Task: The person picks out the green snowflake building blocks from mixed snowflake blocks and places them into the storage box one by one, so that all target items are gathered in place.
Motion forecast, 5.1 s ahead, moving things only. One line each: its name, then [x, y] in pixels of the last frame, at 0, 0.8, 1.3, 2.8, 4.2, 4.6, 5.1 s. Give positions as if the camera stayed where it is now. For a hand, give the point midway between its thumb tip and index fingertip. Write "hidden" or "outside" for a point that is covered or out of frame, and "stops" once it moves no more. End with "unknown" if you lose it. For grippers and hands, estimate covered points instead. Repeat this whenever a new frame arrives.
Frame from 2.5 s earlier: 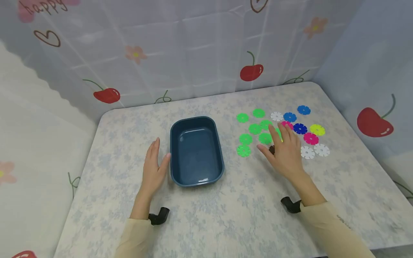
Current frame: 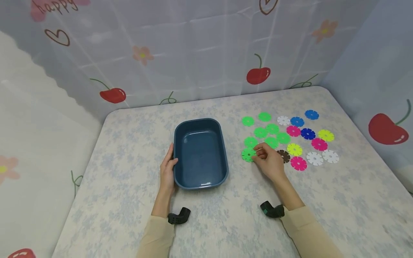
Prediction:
green snowflake block: [248, 155] [248, 153] [246, 136] [192, 130] [191, 139] stops
right hand: [255, 153] [255, 151] [251, 134] [198, 127] [195, 137] [195, 136] [202, 124]

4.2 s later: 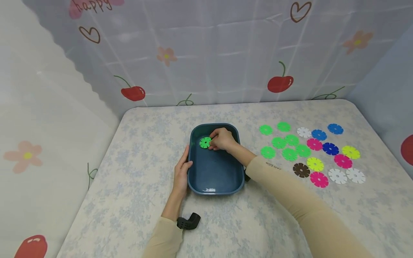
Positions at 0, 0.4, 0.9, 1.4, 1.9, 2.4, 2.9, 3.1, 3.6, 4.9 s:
right hand: [211, 141] [210, 140] [220, 128] [264, 136] [279, 141] [276, 145] [272, 149] [272, 151] [271, 152] [273, 145]

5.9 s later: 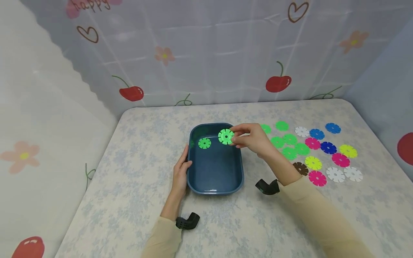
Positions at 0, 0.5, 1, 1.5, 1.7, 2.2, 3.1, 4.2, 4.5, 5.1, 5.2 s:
green snowflake block: [226, 137] [209, 144] [204, 151] [205, 154] stops
right hand: [233, 134] [215, 140] [210, 149] [211, 151] [211, 152] [210, 153] [207, 150] [272, 120] [270, 123] [267, 128] [266, 128]

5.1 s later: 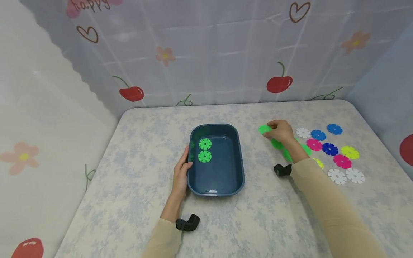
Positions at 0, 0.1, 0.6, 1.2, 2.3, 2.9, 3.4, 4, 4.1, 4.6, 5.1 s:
green snowflake block: [265, 130] [265, 130] [265, 129] [266, 127] [220, 146] [205, 160] [205, 167] [207, 169] stops
right hand: [268, 129] [268, 129] [270, 128] [271, 125] [226, 143] [211, 157] [210, 163] [210, 165] stops

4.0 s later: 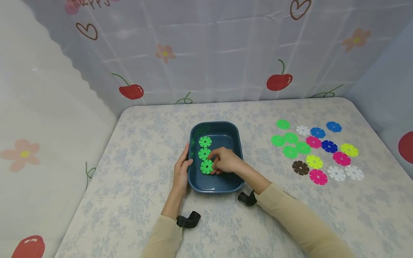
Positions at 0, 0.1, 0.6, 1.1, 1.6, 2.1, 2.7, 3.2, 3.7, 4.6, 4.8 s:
right hand: [211, 163] [211, 163] [210, 164] [210, 164] [214, 151] [266, 119] [291, 110] [290, 117] [286, 122] [289, 120] [291, 117]

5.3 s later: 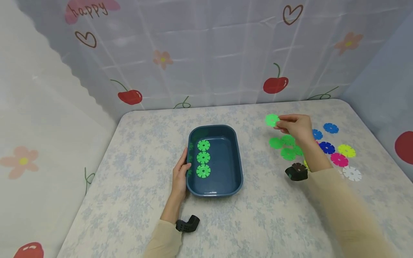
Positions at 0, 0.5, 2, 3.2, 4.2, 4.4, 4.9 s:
green snowflake block: [272, 120] [243, 136] [206, 183] [205, 187] stops
right hand: [280, 119] [251, 134] [212, 180] [211, 183] [211, 179] [211, 174] [231, 156]

